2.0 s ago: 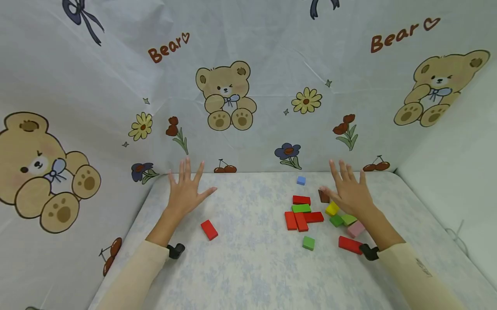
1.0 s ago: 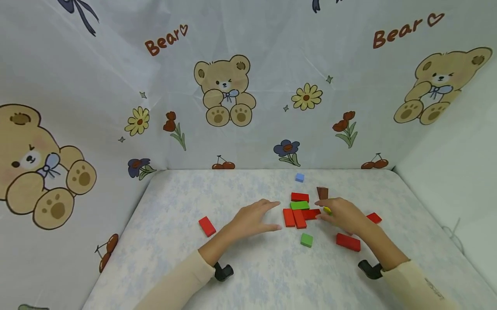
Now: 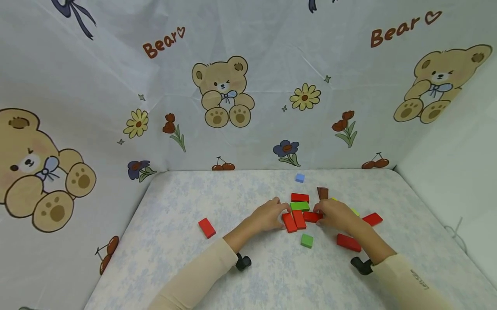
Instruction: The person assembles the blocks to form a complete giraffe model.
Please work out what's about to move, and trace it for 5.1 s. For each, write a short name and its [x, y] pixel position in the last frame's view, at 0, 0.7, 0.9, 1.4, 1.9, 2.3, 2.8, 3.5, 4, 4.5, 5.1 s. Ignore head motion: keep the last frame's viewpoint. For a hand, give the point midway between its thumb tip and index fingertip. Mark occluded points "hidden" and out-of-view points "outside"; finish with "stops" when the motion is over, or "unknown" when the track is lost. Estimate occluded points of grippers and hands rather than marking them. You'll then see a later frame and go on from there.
red rectangular block: [290, 222] [282, 221] [273, 219] [257, 225] [249, 227] [246, 230] stops
red rectangular block: [313, 217] [316, 215] [316, 214] [294, 221] [266, 241] [254, 246] [252, 247] [247, 242] stops
left hand: [291, 222] [280, 222] [272, 222] [256, 229] [249, 230] [246, 232] stops
right hand: [319, 221] [321, 220] [320, 220] [302, 227] [272, 246] [259, 249] [263, 251] [260, 249] [266, 240] [302, 216] [304, 224]

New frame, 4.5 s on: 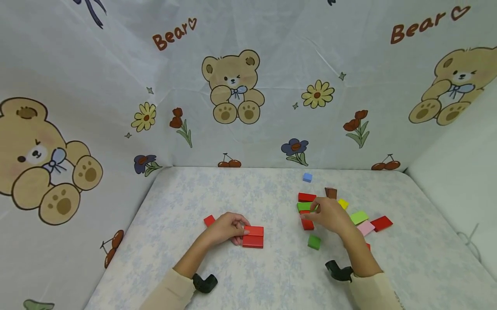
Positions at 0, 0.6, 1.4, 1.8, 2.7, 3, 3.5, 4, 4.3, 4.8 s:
red rectangular block: [308, 222] [306, 219] [284, 228] [277, 232] [274, 233] stops
right hand: [310, 217] [312, 225] [290, 231] [282, 235] [279, 236] [279, 236] [279, 237] [284, 224] [302, 210] [314, 208]

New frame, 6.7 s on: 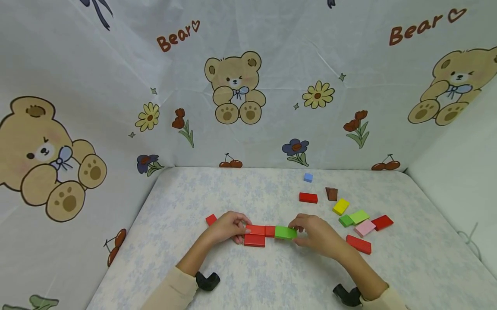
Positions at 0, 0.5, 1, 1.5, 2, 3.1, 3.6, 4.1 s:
long green block: [286, 233] [280, 246] [280, 248] [278, 244] [276, 242] stops
right hand: [294, 238] [289, 250] [292, 255] [290, 251] [290, 252] [296, 243] [331, 235] [359, 248]

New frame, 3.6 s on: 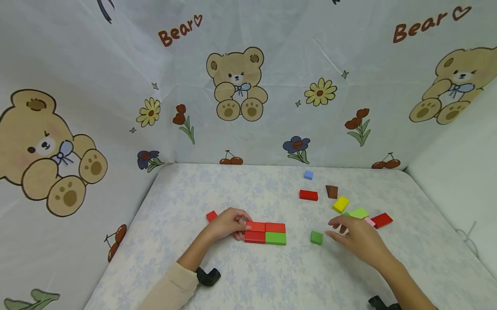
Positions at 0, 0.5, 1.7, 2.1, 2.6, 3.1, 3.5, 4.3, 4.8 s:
red rectangular block: [358, 242] [358, 241] [344, 246] [316, 245] [283, 255] [257, 258] [251, 258] [250, 257] [248, 254]
right hand: [331, 233] [359, 245] [347, 252] [319, 251] [285, 260] [261, 264] [255, 265] [256, 271] [253, 266]

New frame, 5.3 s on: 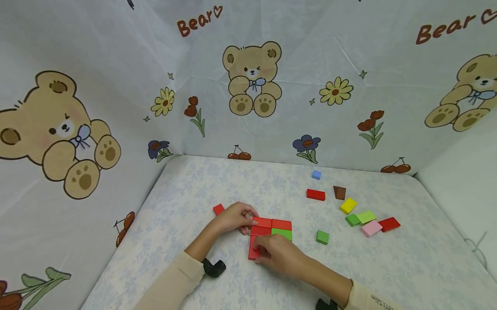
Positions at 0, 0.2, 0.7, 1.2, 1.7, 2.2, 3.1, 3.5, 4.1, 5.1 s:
red rectangular block: [316, 195] [316, 195] [316, 195] [316, 195] [316, 195] [315, 200] [311, 207] [306, 219] [301, 239] [294, 255]
right hand: [258, 259] [258, 259] [277, 232] [313, 193] [318, 196] [319, 202] [317, 211] [312, 222] [306, 243] [300, 261]

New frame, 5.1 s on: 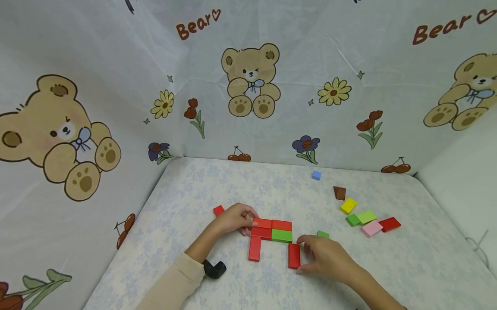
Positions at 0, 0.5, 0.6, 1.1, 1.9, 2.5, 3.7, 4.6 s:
small green square block: [323, 234] [323, 234] [323, 234] [323, 234] [323, 234] [323, 234] [320, 236] [284, 257]
right hand: [300, 261] [299, 260] [299, 261] [298, 262] [299, 257] [327, 238] [325, 240] [288, 263]

